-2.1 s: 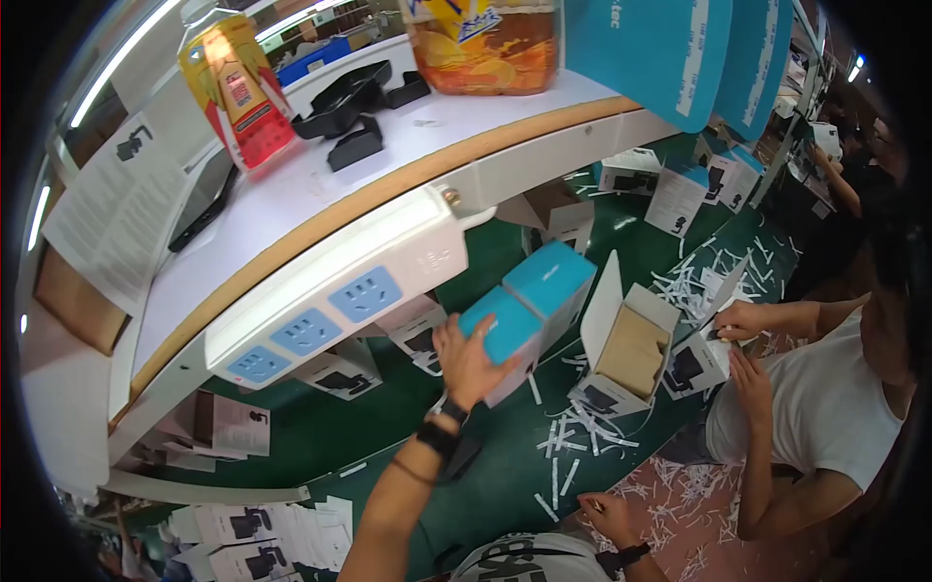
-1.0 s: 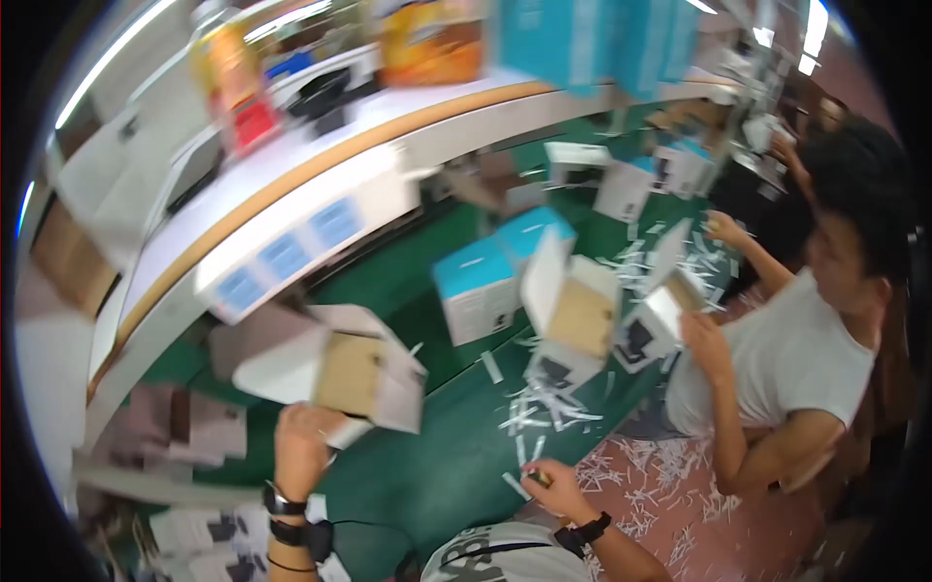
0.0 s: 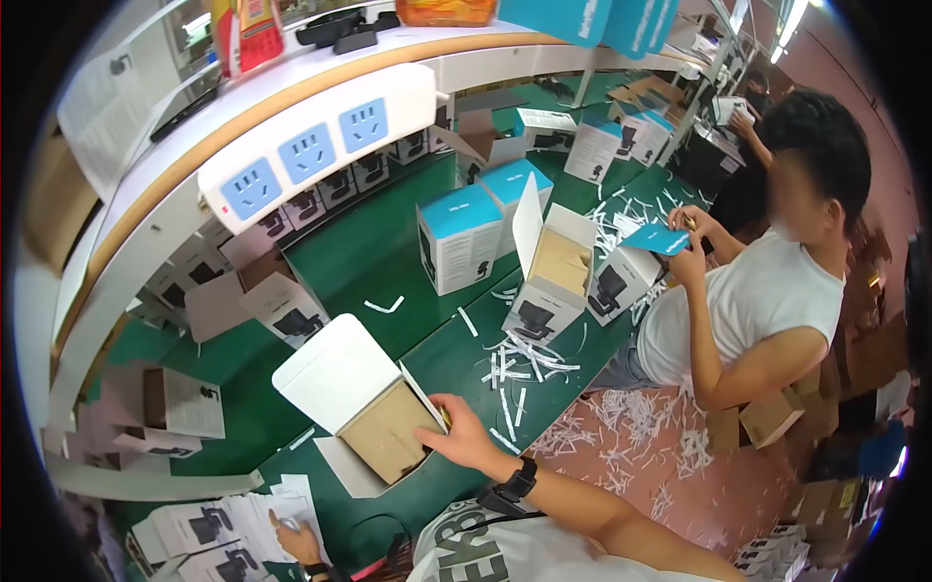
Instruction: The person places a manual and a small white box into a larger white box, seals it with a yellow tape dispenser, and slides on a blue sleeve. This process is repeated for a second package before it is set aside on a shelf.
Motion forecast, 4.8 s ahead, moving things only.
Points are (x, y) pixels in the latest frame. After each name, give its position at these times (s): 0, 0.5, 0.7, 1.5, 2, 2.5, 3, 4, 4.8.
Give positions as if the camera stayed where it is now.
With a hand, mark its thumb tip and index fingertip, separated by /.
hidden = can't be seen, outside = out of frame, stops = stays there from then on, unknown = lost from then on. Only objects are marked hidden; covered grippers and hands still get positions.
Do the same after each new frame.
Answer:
small yellow hand tool: (441, 412) (454, 412) (459, 412) (483, 413) (462, 392) (446, 372) (439, 369) (418, 396) (429, 400)
white paper manual: (291, 515) (346, 460) hidden hidden hidden hidden hidden hidden hidden
left hand: (299, 523)/(267, 511) (354, 494)/(304, 441) (368, 483)/(328, 434) (407, 477)/(336, 443) (444, 457)/(403, 410) (443, 459)/(401, 413) (443, 454)/(400, 410) (422, 470)/(384, 424) (423, 467)/(384, 425)
right hand: (417, 432)/(432, 400) (420, 434)/(434, 402) (417, 442)/(430, 410) (463, 433)/(455, 401) (449, 407)/(438, 385) (434, 374)/(437, 367) (428, 372)/(430, 366) (395, 406)/(411, 389) (412, 410)/(418, 402)

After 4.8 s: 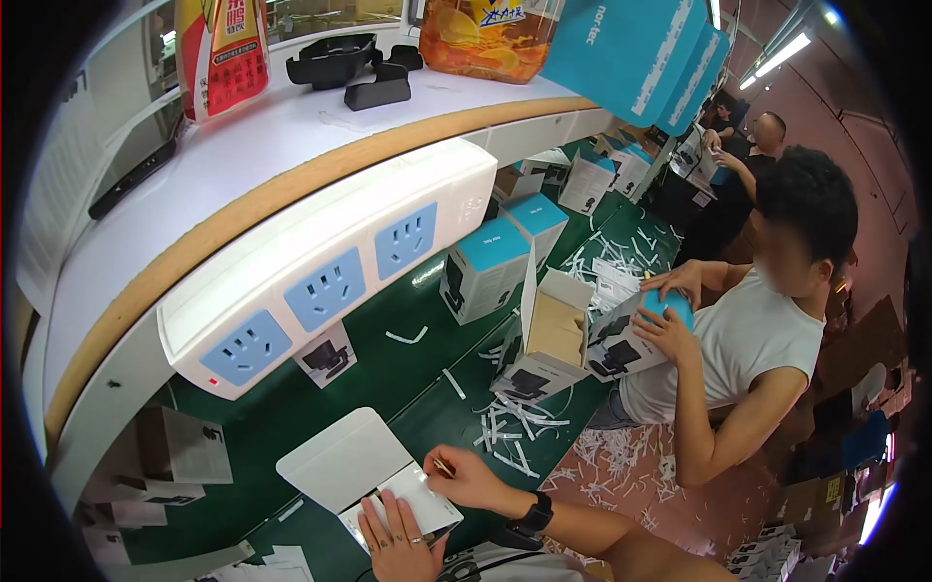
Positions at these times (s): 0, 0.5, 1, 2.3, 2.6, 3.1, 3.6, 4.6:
white product box with blue lid: (390, 502) (391, 504) (387, 498) (390, 518) (400, 539) (383, 530) stops
small yellow hand tool: (441, 467) hidden hidden (434, 435) (477, 531) (466, 533) (471, 536) hidden
left hand: (445, 534)/(403, 500) (436, 543)/(416, 514) (437, 547)/(423, 523) (435, 556)/(418, 526) (430, 576)/(413, 554) (383, 576)/(352, 561) (399, 576)/(380, 562) (405, 563)/(380, 520)
right hand: (425, 479)/(429, 470) (495, 483)/(494, 472) (372, 510)/(366, 507) (419, 450)/(406, 443) (458, 551)/(442, 529) (445, 538)/(428, 524) (447, 538)/(438, 529) (447, 529)/(427, 528)

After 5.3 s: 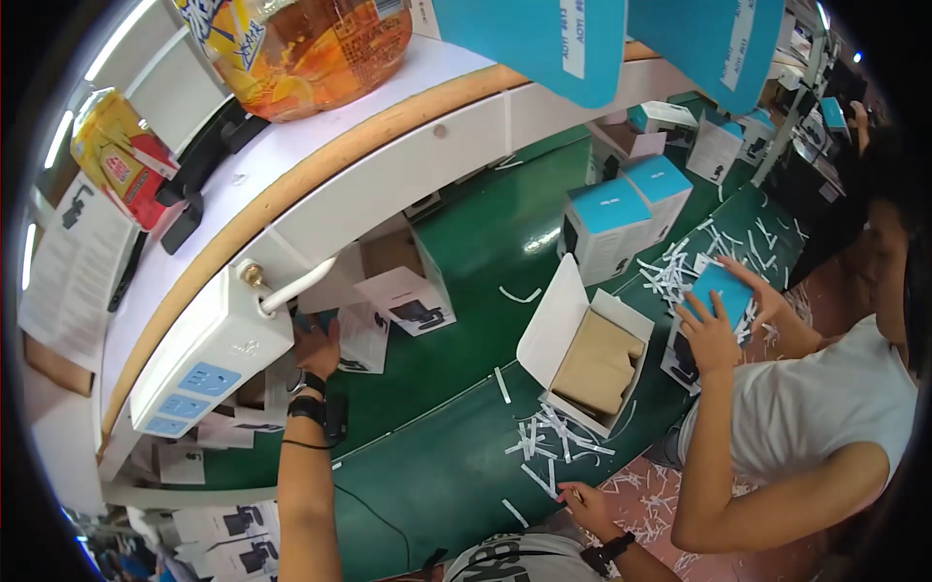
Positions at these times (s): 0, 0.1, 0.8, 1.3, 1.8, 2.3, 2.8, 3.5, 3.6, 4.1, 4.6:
white product box with blue lid: (408, 288) (408, 288) (456, 452) (412, 491) (420, 480) (424, 484) (453, 481) (430, 495) (437, 486) stops
small yellow hand tool: hidden hidden hidden hidden hidden hidden hidden hidden hidden (468, 473) (477, 492)
white paper manual: hidden hidden hidden (295, 527) (324, 516) (322, 525) outside hidden hidden hidden hidden
left hand: (339, 326)/(313, 316) (327, 328)/(305, 316) (370, 500)/(384, 496) (279, 534)/(261, 521) (334, 521)/(308, 509) (337, 526)/(321, 521) outside/(257, 570) (421, 561)/(358, 514) (447, 556)/(392, 509) (467, 535)/(437, 496) (468, 532)/(436, 494)
right hand: (570, 494)/(566, 489) (564, 495)/(560, 491) (488, 493)/(511, 461) (442, 508)/(446, 486) (458, 501)/(463, 484) (463, 504)/(468, 485) (477, 500)/(482, 477) (499, 506)/(501, 477) (476, 504)/(482, 477) (454, 473)/(461, 465) (461, 501)/(467, 491)

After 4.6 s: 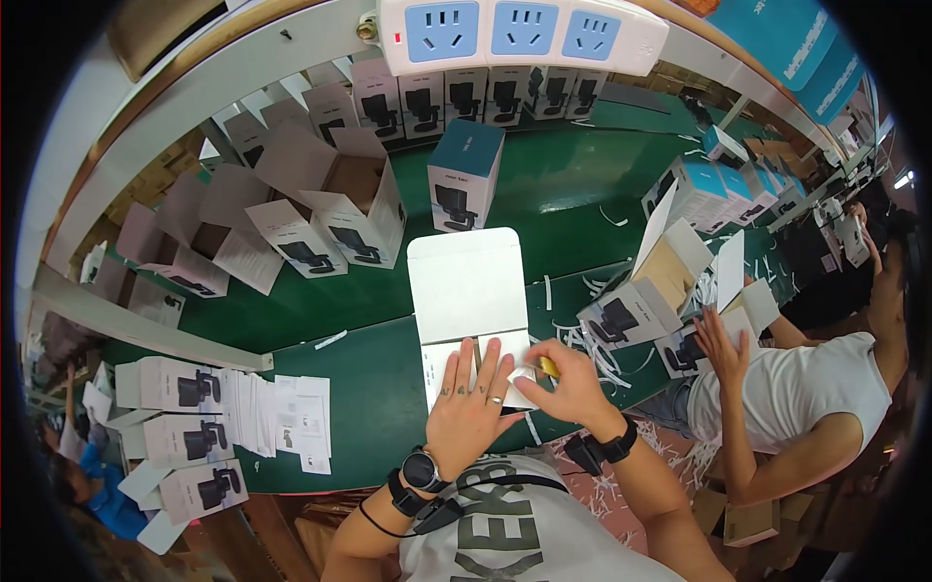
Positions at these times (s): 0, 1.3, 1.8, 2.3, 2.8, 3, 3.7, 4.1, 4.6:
white product box with blue lid: (476, 367) (448, 368) (423, 374) (411, 388) (403, 406) (402, 402) (405, 394) (396, 396) (389, 394)
small yellow hand tool: (548, 367) (432, 378) (516, 319) (485, 434) (368, 403) (386, 411) (483, 460) (465, 455) (448, 458)
left hand: (517, 418)/(508, 359) (472, 429)/(471, 396) (455, 438)/(454, 383) (402, 434)/(402, 407) (401, 440)/(408, 415) (402, 441)/(408, 416) (387, 437)/(377, 397) (374, 436)/(362, 402) (367, 437)/(359, 407)
right hand: (527, 375)/(536, 365) (433, 376)/(431, 359) (502, 306)/(498, 293) (466, 438)/(462, 399) (370, 413)/(360, 401) (383, 422)/(373, 410) (464, 455)/(463, 414) (446, 442)/(444, 423) (425, 442)/(425, 425)

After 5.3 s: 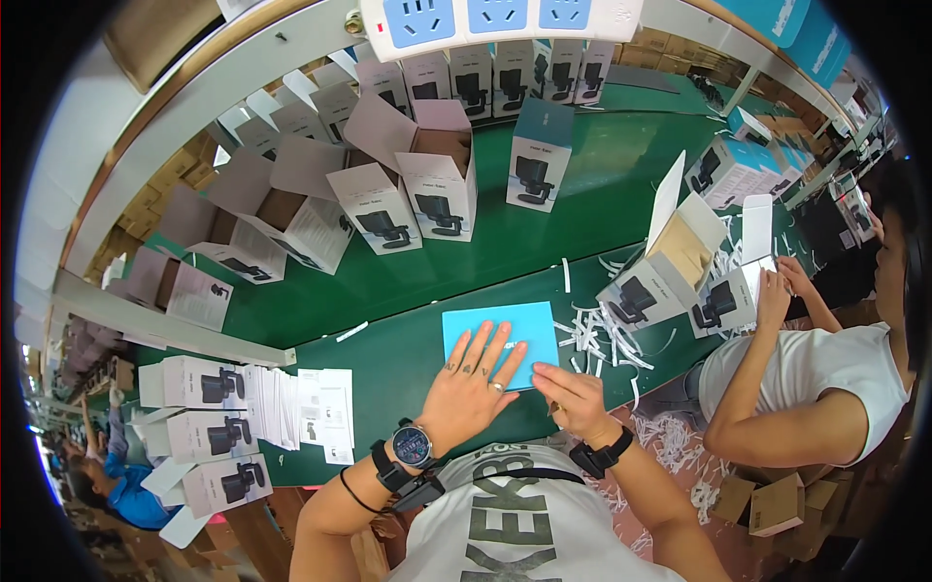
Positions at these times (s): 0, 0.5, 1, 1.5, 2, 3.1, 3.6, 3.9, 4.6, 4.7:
white product box with blue lid: (501, 346) (506, 352) (499, 343) (495, 339) (501, 331) (604, 198) stops
white product box with blue lid: (440, 182) (440, 182) (440, 182) (440, 182) (440, 182) (483, 193) (527, 354) (489, 347) (449, 366) (447, 363)
small yellow hand tool: (571, 400) (574, 397) (576, 386) (578, 377) (579, 369) hidden hidden hidden hidden hidden
white paper manual: hidden hidden hidden hidden hidden hidden (242, 412) (254, 415) (249, 467) (303, 440)
left hand: (515, 401)/(526, 350) (501, 404)/(509, 347) (494, 397)/(492, 336) (516, 390)/(525, 323) (534, 357)/(532, 297) (445, 232)/(467, 221) (269, 418)/(249, 398) (264, 423)/(256, 415) (275, 478)/(255, 417) (334, 455)/(308, 383)
right hand: (547, 395)/(535, 379) (549, 396)/(555, 364) (545, 364)/(546, 333) (545, 358)/(544, 326) (564, 368)/(556, 357) (591, 371)/(591, 362) (570, 359)/(574, 339) (534, 352)/(535, 337) (498, 371)/(495, 342) (493, 370)/(493, 339)

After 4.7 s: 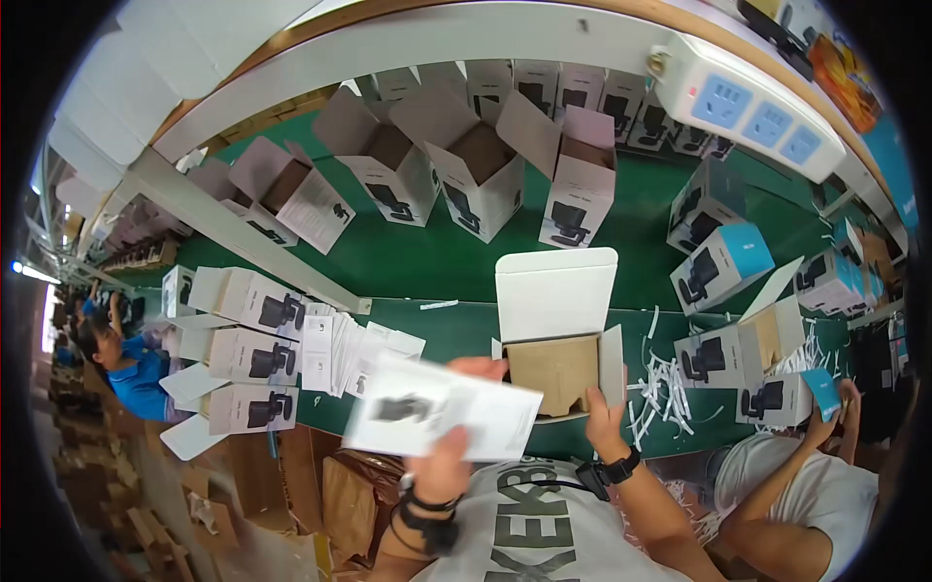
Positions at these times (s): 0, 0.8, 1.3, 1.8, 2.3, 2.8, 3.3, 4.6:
white product box with blue lid: (556, 370) (544, 368) (548, 373) (547, 375) (545, 376) (533, 375) (535, 368) (519, 386)
small yellow hand tool: hidden (607, 395) (621, 363) (618, 357) (610, 360) (565, 356) (514, 351) (594, 428)
left hand: (465, 431)/(446, 351) (565, 420)/(568, 359) (557, 425)/(576, 372) (556, 429)/(573, 375) (550, 430)/(570, 376) (540, 430)/(551, 386) (538, 427)/(549, 397) (516, 428)/(517, 397)
right hand: (591, 390)/(599, 361) (593, 386)/(601, 370) (605, 363)/(610, 359) (607, 360)/(613, 354) (590, 364)/(604, 359) (606, 392)/(606, 382) (503, 355)/(507, 350) (564, 438)/(567, 414)

